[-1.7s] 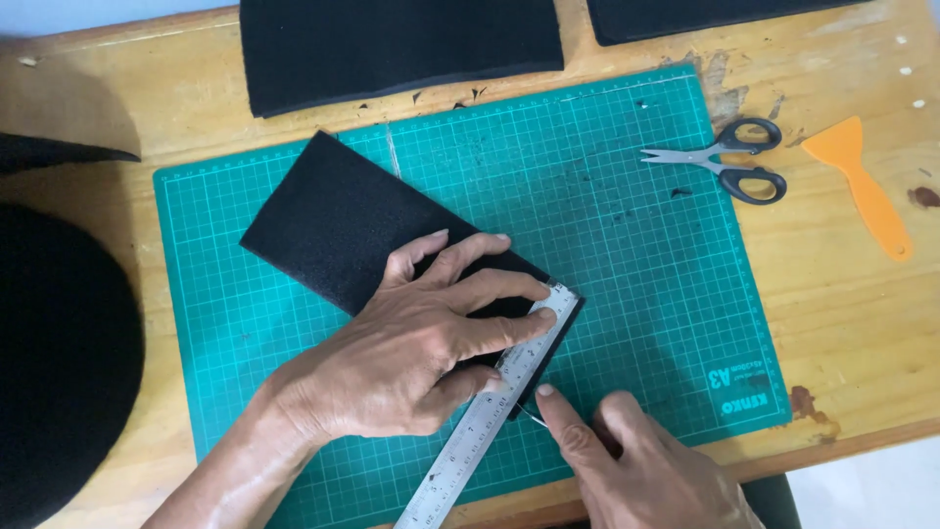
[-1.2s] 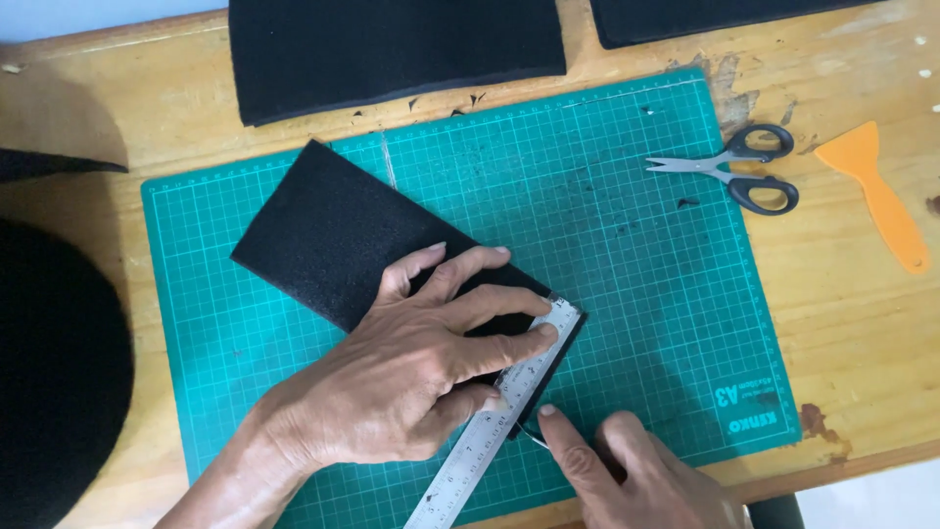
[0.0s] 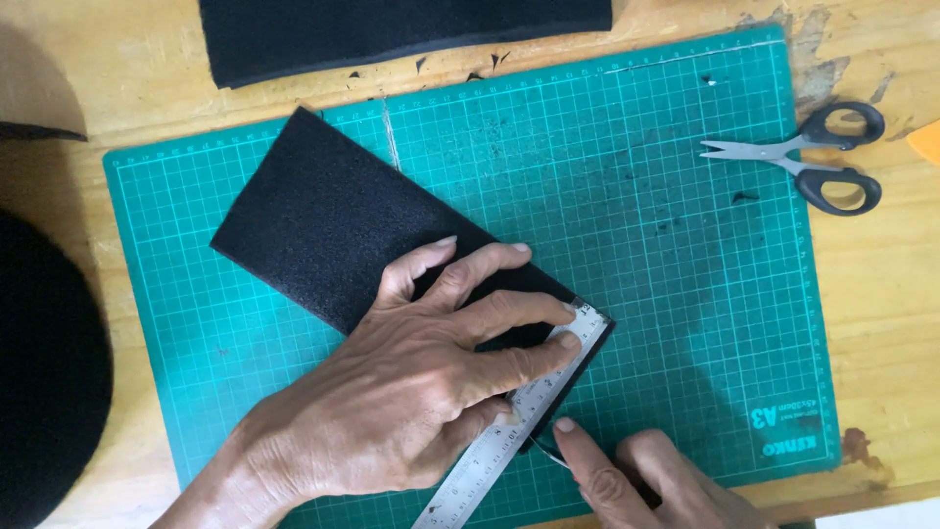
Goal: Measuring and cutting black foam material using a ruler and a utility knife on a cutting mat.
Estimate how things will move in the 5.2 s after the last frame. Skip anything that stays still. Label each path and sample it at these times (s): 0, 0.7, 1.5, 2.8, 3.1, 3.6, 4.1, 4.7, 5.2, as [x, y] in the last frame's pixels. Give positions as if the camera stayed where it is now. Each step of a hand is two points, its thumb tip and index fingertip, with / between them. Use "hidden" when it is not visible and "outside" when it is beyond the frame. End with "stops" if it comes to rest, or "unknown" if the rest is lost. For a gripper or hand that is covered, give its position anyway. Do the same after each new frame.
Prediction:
black rectangular foam sheet: [404, 269] [400, 274] [386, 293] [370, 306] [373, 307] [368, 317] [382, 326] stops
steel ruler: [464, 488] [464, 488] [465, 485] [459, 486] [458, 488] [455, 495] [471, 480] [461, 392] [413, 328]
red utility knife: [629, 488] [625, 494] [624, 473] [622, 480] [622, 488] [640, 517] [658, 465] [622, 315] [672, 225]
left hand: [503, 399]/[573, 359] [501, 403]/[577, 360] [494, 421]/[575, 365] [490, 423]/[567, 368] [490, 421]/[567, 367] [485, 439]/[561, 378] [511, 440]/[532, 350] [461, 295]/[457, 255] [434, 303]/[443, 209]
right hand: [590, 489]/[565, 416] [559, 508]/[568, 418] [602, 509]/[575, 404] outside/[570, 424] [623, 521]/[576, 426] [632, 520]/[599, 445] [606, 462]/[618, 389] [543, 336]/[603, 308] [609, 214]/[673, 146]

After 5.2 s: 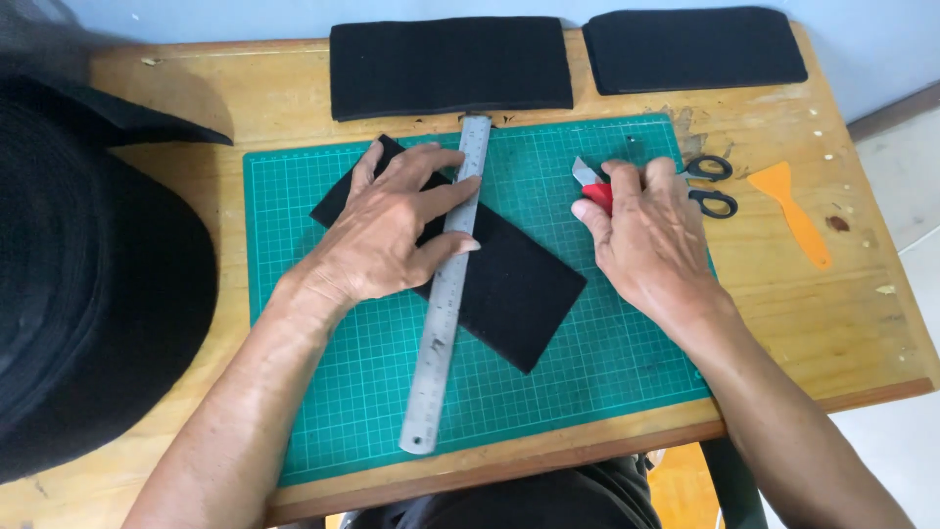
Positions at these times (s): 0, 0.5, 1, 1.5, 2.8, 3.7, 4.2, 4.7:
black rectangular foam sheet: [446, 251] [452, 249] [459, 248] [467, 232] [463, 250] [512, 273] [569, 336] [560, 321]
steel ruler: [448, 279] [439, 263] [439, 263] [439, 263] [439, 267] [373, 226] stops
red utility knife: [617, 210] [638, 228] stops
left hand: [471, 247]/[478, 188] [503, 320]/[489, 313] [506, 334]/[496, 320] [523, 334]/[529, 334] [459, 258]/[433, 218] [411, 220]/[390, 184] [392, 211]/[393, 203] [392, 226]/[385, 197]
right hand: [578, 205]/[613, 167] [540, 324]/[546, 264] [536, 292]/[528, 209] [542, 309]/[532, 261] [541, 305]/[542, 261] [610, 320]/[600, 269] [676, 301]/[635, 262] [513, 219]/[495, 234]

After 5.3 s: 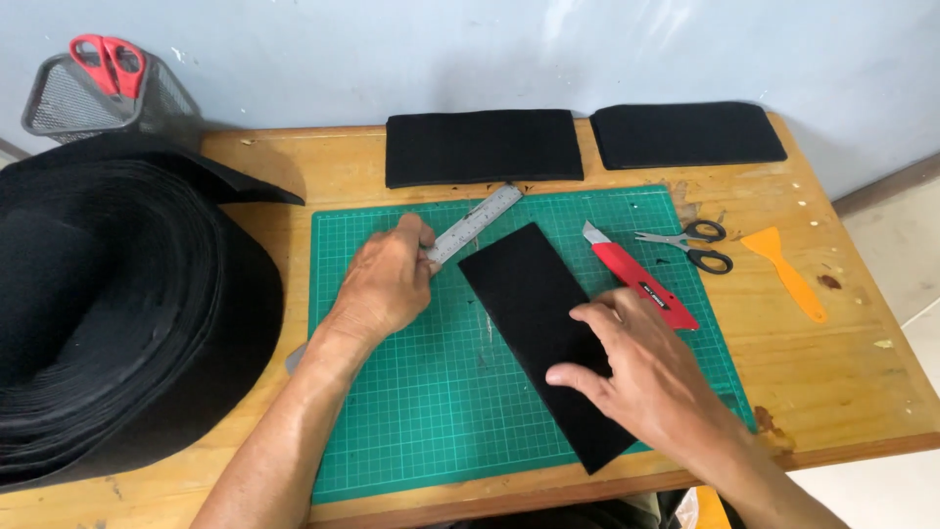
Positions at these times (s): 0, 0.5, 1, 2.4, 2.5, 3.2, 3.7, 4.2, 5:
black rectangular foam sheet: [558, 338] [555, 334] [555, 333] [555, 303] [546, 306] [553, 359] [538, 364] [528, 396] [533, 353]
left hand: [429, 260]/[429, 250] [430, 264]/[425, 239] [445, 268]/[437, 240] [473, 242]/[476, 220] [456, 227]/[471, 212] [492, 266]/[489, 242] [479, 256]/[478, 243] [507, 286]/[512, 269] [508, 345]/[515, 308]
right hand: [550, 376]/[576, 310] [533, 379]/[579, 297] [537, 375]/[587, 281] [585, 327]/[569, 282] [580, 330]/[562, 287] [575, 251]/[572, 218] [567, 252]/[569, 239] [539, 288]/[533, 254] [607, 267]/[601, 220]

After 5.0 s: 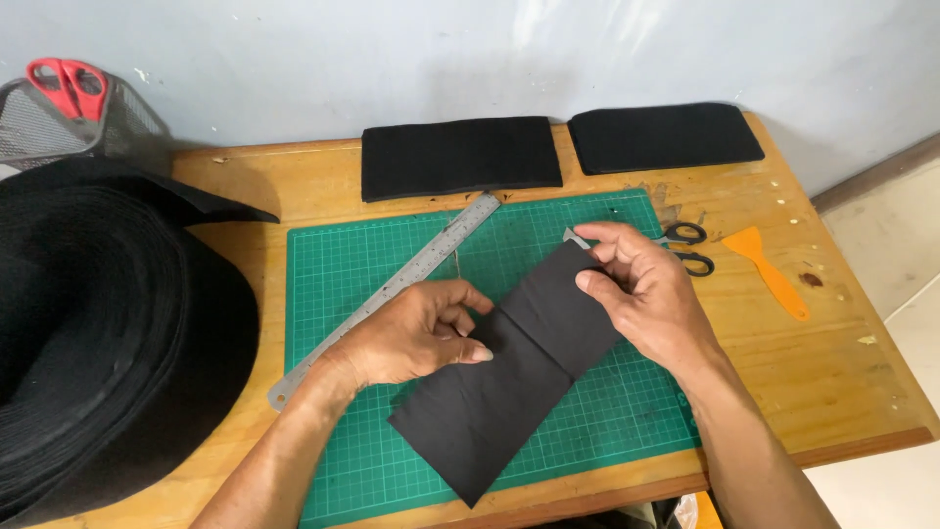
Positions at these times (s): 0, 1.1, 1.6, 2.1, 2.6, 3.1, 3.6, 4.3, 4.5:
black rectangular foam sheet: [514, 367] [539, 350] [530, 338] [530, 336] [538, 336] [538, 336] [538, 336] [491, 293] [487, 295]
steel ruler: [388, 294] [387, 292] [387, 293] [379, 297] [390, 295] [395, 286] [429, 295] [449, 343] [448, 353]
left hand: [487, 361]/[494, 321] [428, 281]/[414, 242] [423, 278]/[410, 256] [404, 288]/[391, 258] [399, 295]/[388, 263] [404, 289]/[400, 275] [435, 294]/[432, 283] [459, 330]/[470, 323] [460, 335]/[473, 329]
right hand: [586, 277]/[577, 229] [495, 237]/[487, 247] [508, 351]/[529, 297] [517, 376]/[511, 319] [501, 205]/[495, 192] [489, 191]/[491, 178] [547, 310]/[547, 275] [509, 413]/[515, 326] [560, 373]/[555, 321]

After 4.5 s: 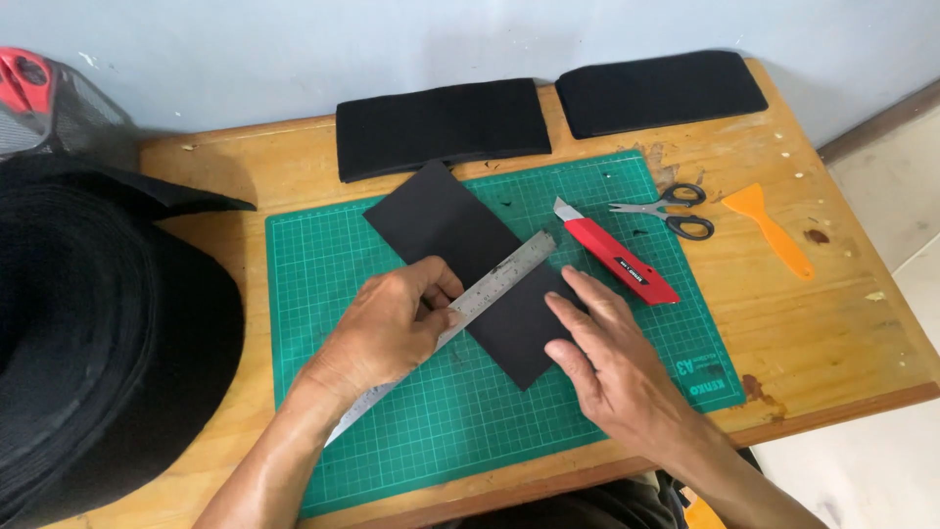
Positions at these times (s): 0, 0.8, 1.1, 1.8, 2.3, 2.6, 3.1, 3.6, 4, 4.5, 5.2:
steel ruler: [436, 335] [445, 408] [456, 410] [450, 412] [448, 418] [456, 411] [466, 408] [479, 406] [488, 390] [486, 382] [476, 388]
left hand: [449, 316]/[462, 309] [469, 384]/[473, 379] [490, 394]/[494, 358] [502, 390]/[525, 355] [501, 377]/[526, 349] [502, 375]/[528, 350] [509, 372]/[532, 352] [516, 373]/[538, 350] [519, 361]/[541, 347] [519, 356]/[540, 344] [514, 356]/[535, 341]
right hand: [553, 350]/[546, 297] [556, 361]/[581, 302] [558, 362]/[582, 295] [565, 360]/[574, 303] [566, 359]/[575, 302] [593, 333]/[582, 300] [611, 328]/[585, 305] [616, 326]/[587, 303] [615, 320]/[594, 295] [614, 321]/[588, 293] [611, 324]/[583, 295]

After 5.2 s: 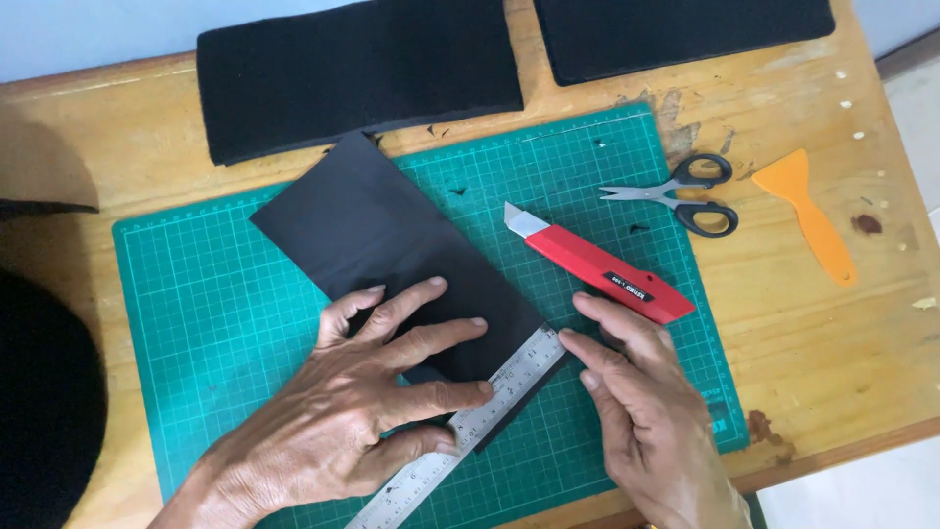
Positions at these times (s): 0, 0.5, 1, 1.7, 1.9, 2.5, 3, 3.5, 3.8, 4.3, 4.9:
black rectangular foam sheet: [411, 287] [416, 291] [414, 287] [410, 293] [408, 300] [416, 303] [418, 302] [422, 301] [419, 298] [422, 298] [408, 312]
steel ruler: [408, 485] [434, 468] [433, 464] [406, 494] [406, 498] [408, 504] [418, 500] [432, 486] [433, 480] [429, 486] [399, 515]
right hand: [593, 373]/[558, 332] [594, 374]/[570, 333] [594, 372]/[569, 333] [578, 378]/[561, 338] [573, 383]/[559, 342] [586, 380]/[563, 338] [589, 381]/[569, 336] [582, 384]/[553, 346] [576, 384]/[552, 343] [579, 384]/[552, 343] [570, 392]/[540, 352]

